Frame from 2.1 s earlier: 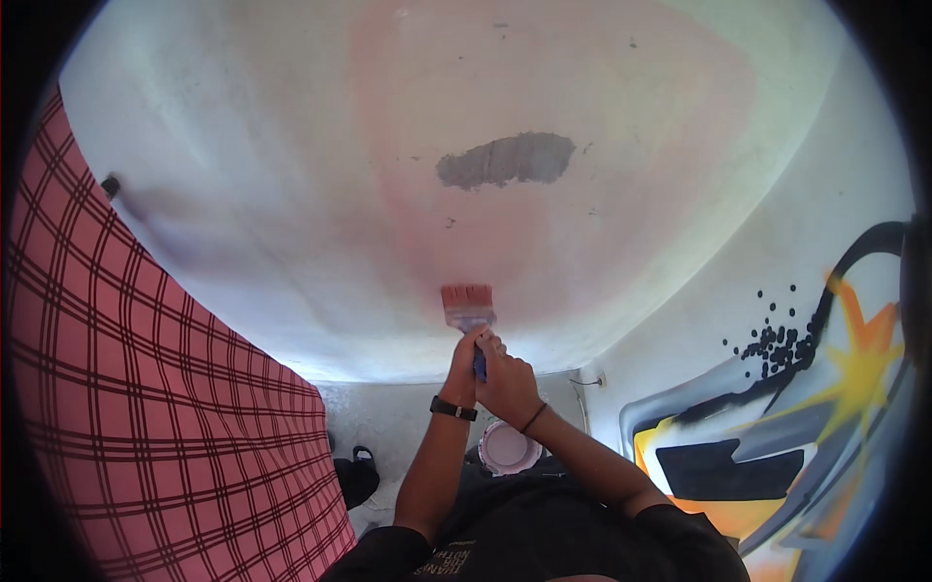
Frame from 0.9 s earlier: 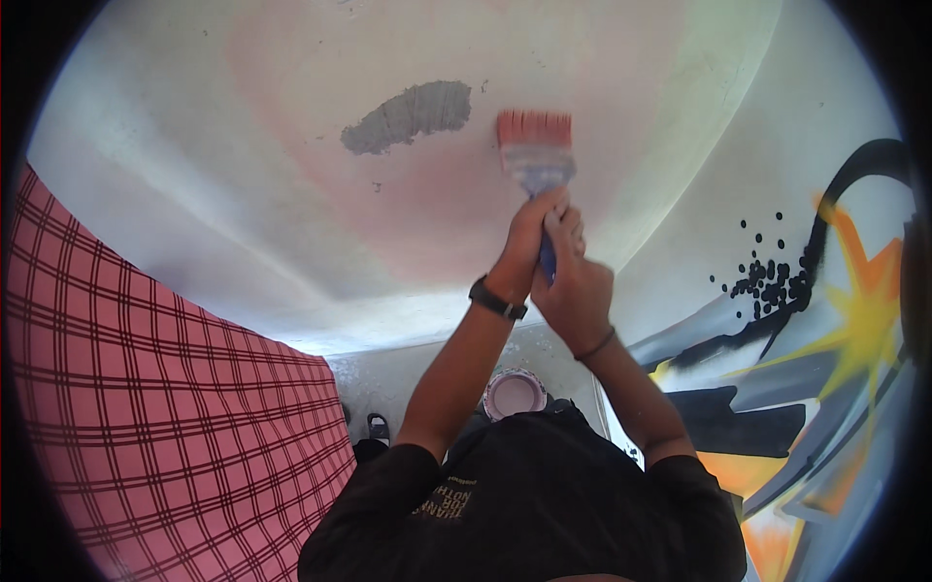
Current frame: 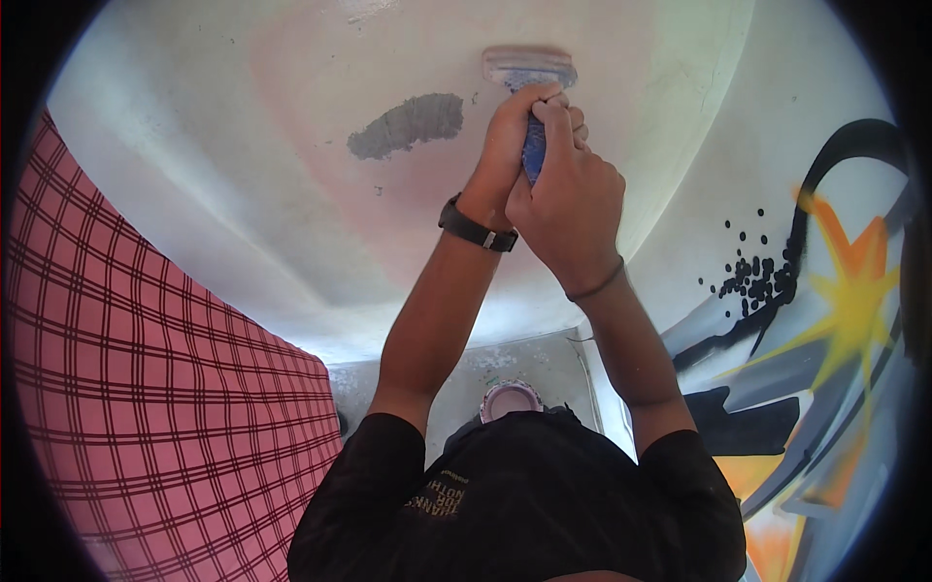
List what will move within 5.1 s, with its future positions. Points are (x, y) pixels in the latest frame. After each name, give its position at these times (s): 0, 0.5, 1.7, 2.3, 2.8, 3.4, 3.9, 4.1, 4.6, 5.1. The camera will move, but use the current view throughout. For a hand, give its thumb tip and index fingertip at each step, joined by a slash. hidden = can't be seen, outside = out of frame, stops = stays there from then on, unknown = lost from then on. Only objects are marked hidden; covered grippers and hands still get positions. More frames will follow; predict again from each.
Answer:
paintbrush with blue handle: (533, 87) (496, 167) (529, 420) (527, 425) (521, 421) (523, 408) stops
left hand: (554, 81)/(548, 109) (515, 185)/(514, 209) (503, 416)/(512, 428) (501, 440)/(506, 450) (495, 429)/(488, 434) (484, 411)/(476, 412) stops
right hand: (535, 165)/(546, 104) (502, 251)/(509, 209) (535, 424)/(540, 429) (531, 432)/(535, 433) (526, 430)/(529, 431) (527, 414)/(530, 414) stops

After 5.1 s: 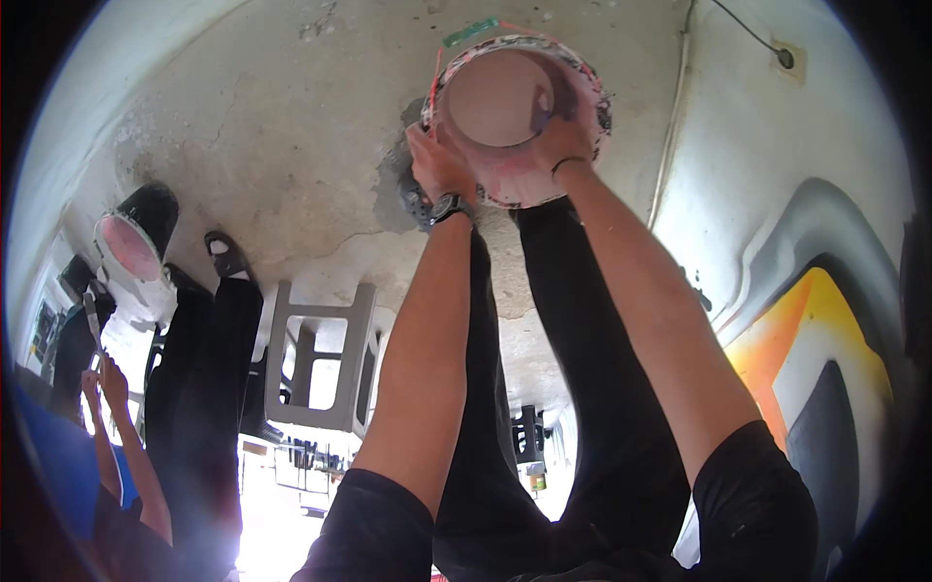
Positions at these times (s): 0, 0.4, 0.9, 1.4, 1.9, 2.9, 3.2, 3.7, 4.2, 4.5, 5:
paintbrush with blue handle: (542, 109) (528, 110) (506, 112) (504, 106) (535, 114) (518, 115) (512, 114) (525, 119) (521, 102) (524, 104) (514, 126)
left hand: (446, 125)/(420, 128) (442, 131)/(420, 131) (457, 136)/(429, 135) (456, 133)/(429, 136) (455, 127)/(428, 136) (458, 126)/(436, 135) (455, 131)/(431, 135) (440, 156)/(408, 172) (408, 186)/(413, 197) (394, 201)/(411, 212) (419, 210)/(438, 218)
right hand: (544, 135)/(550, 132) (539, 149)/(546, 138) (522, 133)/(524, 134) (528, 120)/(528, 121) (550, 129)/(541, 117) (534, 130)/(535, 132) (530, 133)/(536, 135) (538, 136)/(544, 140) (532, 135)/(534, 132) (543, 133)/(547, 132) (540, 140)/(546, 143)

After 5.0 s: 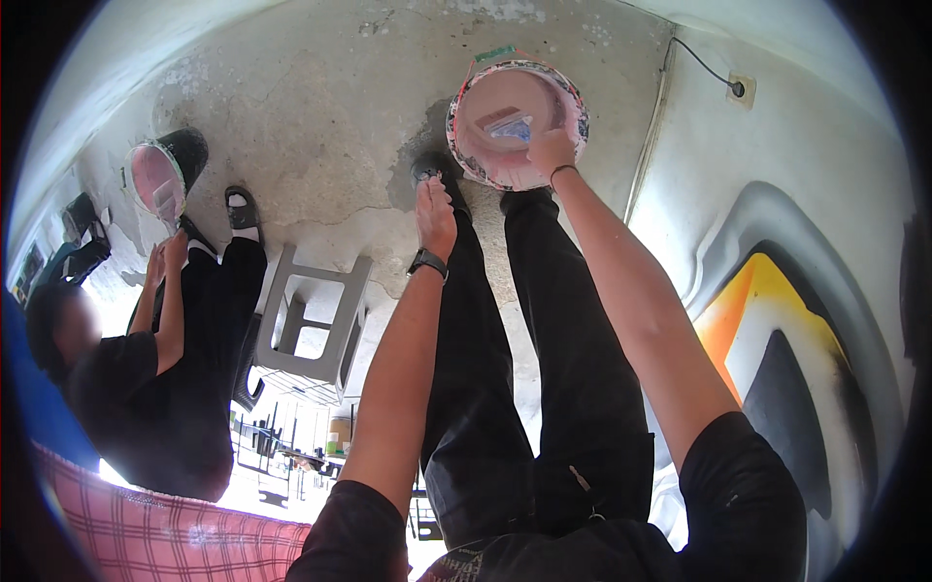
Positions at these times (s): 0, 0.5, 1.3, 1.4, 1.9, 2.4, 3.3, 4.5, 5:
paintbrush with blue handle: (511, 128) (528, 113) (537, 140) (536, 136) (527, 141) (520, 139) (520, 138) (518, 141) (508, 141)
left hand: (431, 177)/(444, 187) (428, 181)/(441, 193) (438, 178)/(444, 191) (447, 178)/(449, 189) (491, 161)/(489, 174) (506, 152)/(503, 167) (521, 158)/(527, 167) (503, 153)/(505, 159) (510, 153)/(516, 166)
right hand: (530, 140)/(535, 143) (529, 126)/(541, 130) (541, 146)/(551, 151) (544, 149)/(553, 155) (539, 150)/(553, 161) (536, 152)/(546, 167) (526, 160)/(528, 173) (533, 154)/(537, 163) (524, 169)/(526, 172)

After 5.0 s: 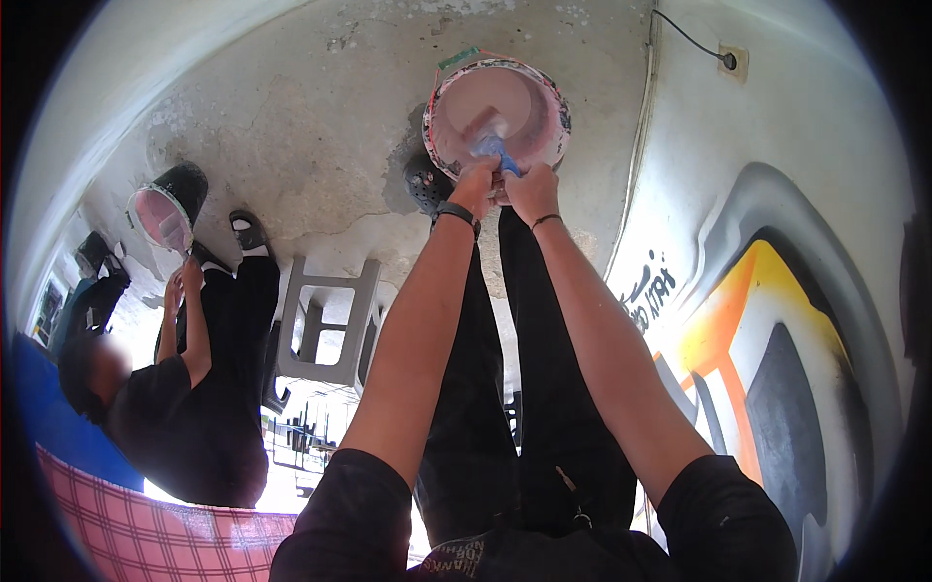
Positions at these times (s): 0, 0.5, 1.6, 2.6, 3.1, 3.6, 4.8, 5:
paintbrush with blue handle: (491, 143) (496, 138) (505, 132) (515, 135) (506, 144) (517, 131) (509, 95) (509, 95)
left hand: (495, 154)/(503, 165) (485, 155)/(495, 163) (473, 186)/(477, 191) (473, 185)/(476, 191) (471, 186)/(473, 193) (480, 181)/(482, 191) (498, 149)/(501, 161) (485, 146)/(480, 153)
right hand: (510, 169)/(513, 172) (510, 161)/(508, 166) (518, 151)/(522, 160) (519, 153)/(529, 167) (509, 163)/(507, 174) (515, 161)/(522, 167) (530, 150)/(534, 159) (524, 137)/(531, 137)

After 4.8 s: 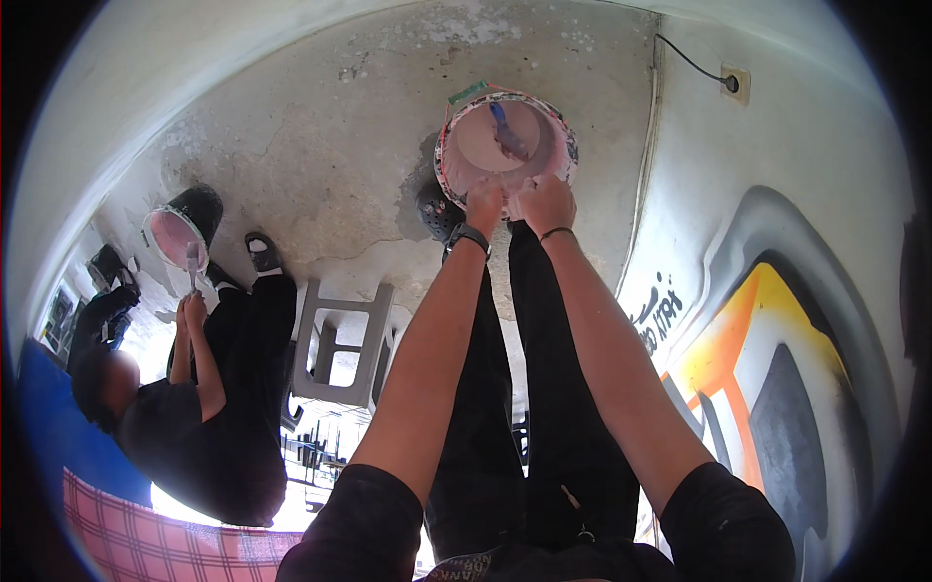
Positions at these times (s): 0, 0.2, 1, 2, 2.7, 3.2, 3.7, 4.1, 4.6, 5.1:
paintbrush with blue handle: (505, 134) (505, 134) (493, 158) (509, 157) (471, 159) (493, 159) (501, 159) (492, 177) (497, 179) (477, 174)
left hand: (488, 176)/(492, 187) (475, 172)/(470, 179) (473, 167)/(471, 171) (483, 182)/(478, 189) (465, 186)/(462, 192) (488, 198)/(487, 204) (474, 196)/(475, 201) (487, 177)/(497, 191) (493, 178)/(507, 190) (495, 176)/(501, 182)
right hand: (520, 178)/(525, 186) (513, 164)/(520, 163) (497, 171)/(497, 174) (519, 168)/(511, 174) (478, 179)/(486, 179) (510, 170)/(513, 172) (515, 179)/(522, 190) (508, 185)/(518, 189) (509, 183)/(511, 180) (496, 196)/(499, 195)

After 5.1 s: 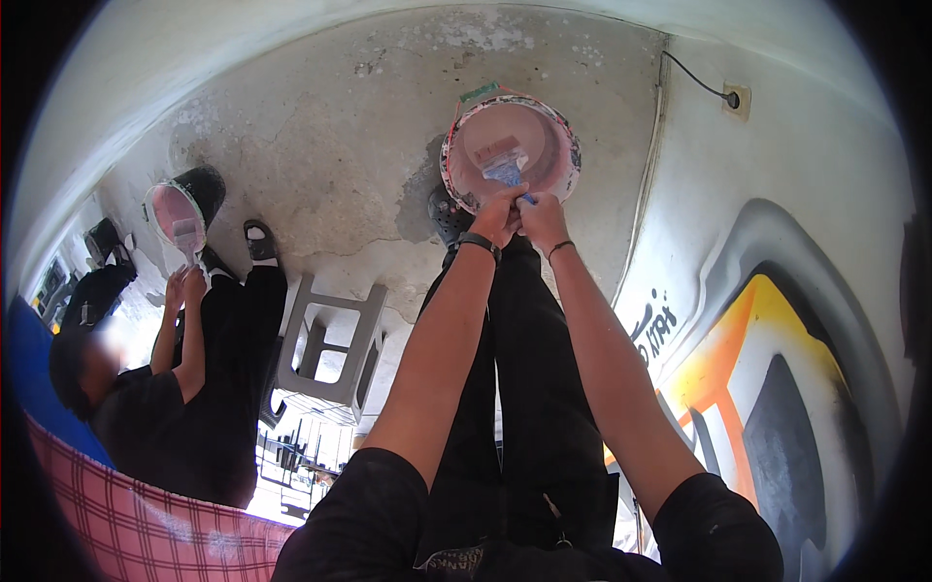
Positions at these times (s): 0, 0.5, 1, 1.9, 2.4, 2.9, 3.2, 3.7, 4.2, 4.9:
paintbrush with blue handle: (504, 169) (531, 169) (523, 168) (517, 170) (516, 177) (515, 187) (530, 184) (537, 166) (517, 171) (517, 169)
left hand: (518, 182)/(523, 189) (513, 185)/(526, 191) (495, 203)/(506, 212) (512, 186)/(524, 196) (496, 196)/(514, 208) (506, 186)/(520, 190) (518, 190)/(526, 195) (487, 187)/(497, 193) stops
right hand: (517, 201)/(520, 201) (525, 189)/(527, 194) (534, 183)/(536, 190) (527, 190)/(532, 197) (522, 198)/(523, 196) (514, 210)/(524, 195) (514, 209)/(522, 199) (537, 189)/(539, 192) (530, 190)/(536, 198) (534, 186)/(543, 188)

